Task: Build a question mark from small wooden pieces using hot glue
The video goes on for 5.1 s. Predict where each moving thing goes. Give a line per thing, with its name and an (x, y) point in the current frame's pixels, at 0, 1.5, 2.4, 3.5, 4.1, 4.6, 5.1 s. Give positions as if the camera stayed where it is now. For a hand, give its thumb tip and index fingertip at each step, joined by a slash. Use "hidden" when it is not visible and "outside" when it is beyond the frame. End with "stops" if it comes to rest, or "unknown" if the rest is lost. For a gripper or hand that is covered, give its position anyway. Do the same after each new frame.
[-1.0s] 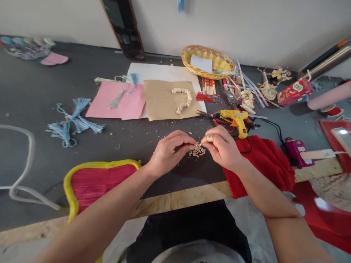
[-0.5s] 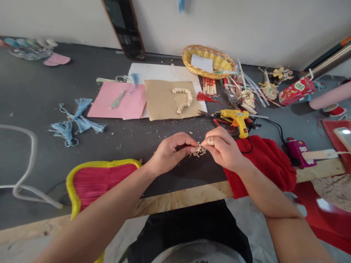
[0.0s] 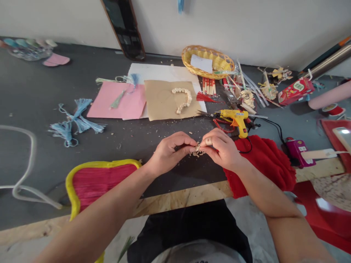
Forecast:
left hand: (197, 148)/(197, 147) (192, 146)/(195, 145) (192, 146)/(197, 142) (197, 151)/(194, 136) (200, 152)/(198, 153) stops
right hand: (200, 148)/(202, 150) (196, 148)/(195, 148) (197, 148)/(196, 147) (198, 151)/(194, 148) (198, 153)/(195, 150) (198, 153)/(197, 151) (198, 153)/(197, 152)

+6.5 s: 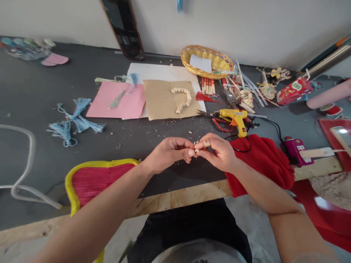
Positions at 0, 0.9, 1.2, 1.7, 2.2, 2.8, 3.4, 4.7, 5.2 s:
small cluster of glued wooden pieces: (196, 150) (196, 151) (196, 151) (196, 152) (195, 152) (195, 153) (196, 151) (191, 143) (192, 143)
left hand: (198, 153)/(196, 154) (198, 153)/(196, 154) (197, 154)/(195, 153) (197, 154)/(196, 154) (197, 154)/(195, 156) (199, 155)/(195, 157) (198, 153)/(195, 156) (192, 145)/(191, 144) (192, 145)/(191, 144)
right hand: (198, 153)/(195, 150) (196, 152)/(194, 150) (197, 152)/(193, 151) (197, 152)/(195, 151) (195, 156)/(194, 150) (196, 156)/(194, 153) (198, 154)/(194, 150) (245, 121)/(246, 123) (247, 130)/(244, 125)

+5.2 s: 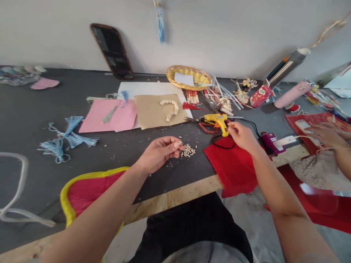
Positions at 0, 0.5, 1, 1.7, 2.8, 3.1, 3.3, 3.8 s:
yellow hot glue gun: (219, 121) (218, 120) (218, 120) (201, 135) (199, 137) stops
small cluster of glued wooden pieces: (182, 143) (180, 142) (177, 140) (166, 131) stops
left hand: (181, 145)/(181, 145) (180, 144)/(180, 145) (177, 142)/(177, 142) (167, 133)/(167, 134) (169, 134)/(170, 137) stops
right hand: (229, 129)/(226, 126) (226, 128)/(224, 129) (221, 127)/(223, 127) (201, 145)/(194, 142) (199, 149)/(198, 135) (199, 148)/(197, 135) (199, 148)/(196, 140) (199, 148)/(196, 136)

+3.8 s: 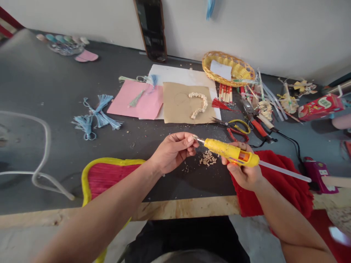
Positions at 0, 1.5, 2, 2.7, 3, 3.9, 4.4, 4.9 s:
yellow hot glue gun: (232, 153) (254, 132) stops
small cluster of glued wooden pieces: (194, 137) (196, 137) (199, 140) (207, 153) (208, 155) (209, 157) stops
left hand: (197, 139)/(195, 142) (198, 141)/(196, 139) (200, 143)/(199, 142) (209, 155)/(207, 153) (211, 157)/(209, 156) (212, 160)/(208, 159) (212, 162)/(206, 159) (213, 161)/(209, 164)
right hand: (229, 166)/(228, 149) (232, 149)/(230, 150) (214, 161)/(214, 163) (213, 156)/(212, 157) (213, 157)/(211, 159) (211, 159)/(212, 159) (212, 160)/(209, 157) (214, 161)/(210, 160)

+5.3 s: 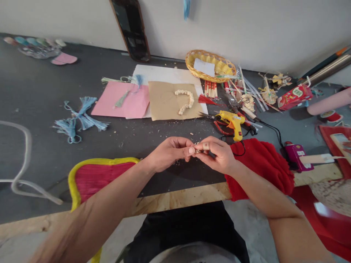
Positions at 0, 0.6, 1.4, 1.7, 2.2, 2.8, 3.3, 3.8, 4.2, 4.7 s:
yellow hot glue gun: (233, 121) (233, 121) (233, 120) (233, 119) (223, 129) (217, 134) (217, 134) (217, 134) (218, 134) (230, 122)
small cluster of glued wooden pieces: (196, 150) (196, 151) (186, 134) (184, 131) (180, 128) (180, 128) stops
left hand: (198, 151)/(195, 154) (198, 151)/(196, 156) (186, 136)/(186, 139) (182, 134)/(182, 137) (180, 130)/(180, 133) (181, 130)/(179, 135) (181, 131)/(180, 135) stops
right hand: (196, 155)/(194, 150) (197, 155)/(193, 150) (239, 124)/(244, 126) (233, 126)/(241, 123) (223, 141)/(216, 139) (216, 146)/(210, 148) (215, 147)/(211, 149) (215, 147)/(210, 147) (216, 146)/(211, 146) (231, 131)/(222, 130)

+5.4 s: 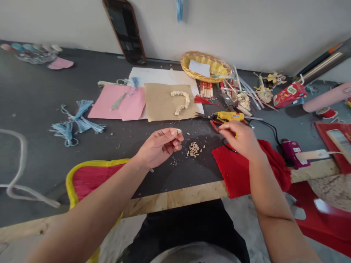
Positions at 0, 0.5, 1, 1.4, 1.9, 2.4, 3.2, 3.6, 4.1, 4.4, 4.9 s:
small cluster of glued wooden pieces: (179, 131) (180, 132) (180, 132) (180, 132) (181, 133) (190, 142) (191, 144) (191, 145) (192, 149) stops
left hand: (179, 133)/(179, 135) (180, 133)/(180, 137) (180, 134)/(180, 136) (181, 134)/(180, 137) (181, 134)/(181, 137) (190, 142)/(191, 145) (192, 144)/(192, 147) (191, 146)/(189, 151) (194, 150)/(191, 154) stops
right hand: (221, 130)/(219, 130) (204, 145)/(198, 149) (199, 147)/(199, 150) (203, 143)/(202, 145) (199, 144)/(200, 146) (196, 145)/(195, 146) (195, 146)/(195, 147) (194, 152)/(191, 142) (193, 153)/(189, 150) (193, 154)/(189, 150) (193, 152)/(190, 147)

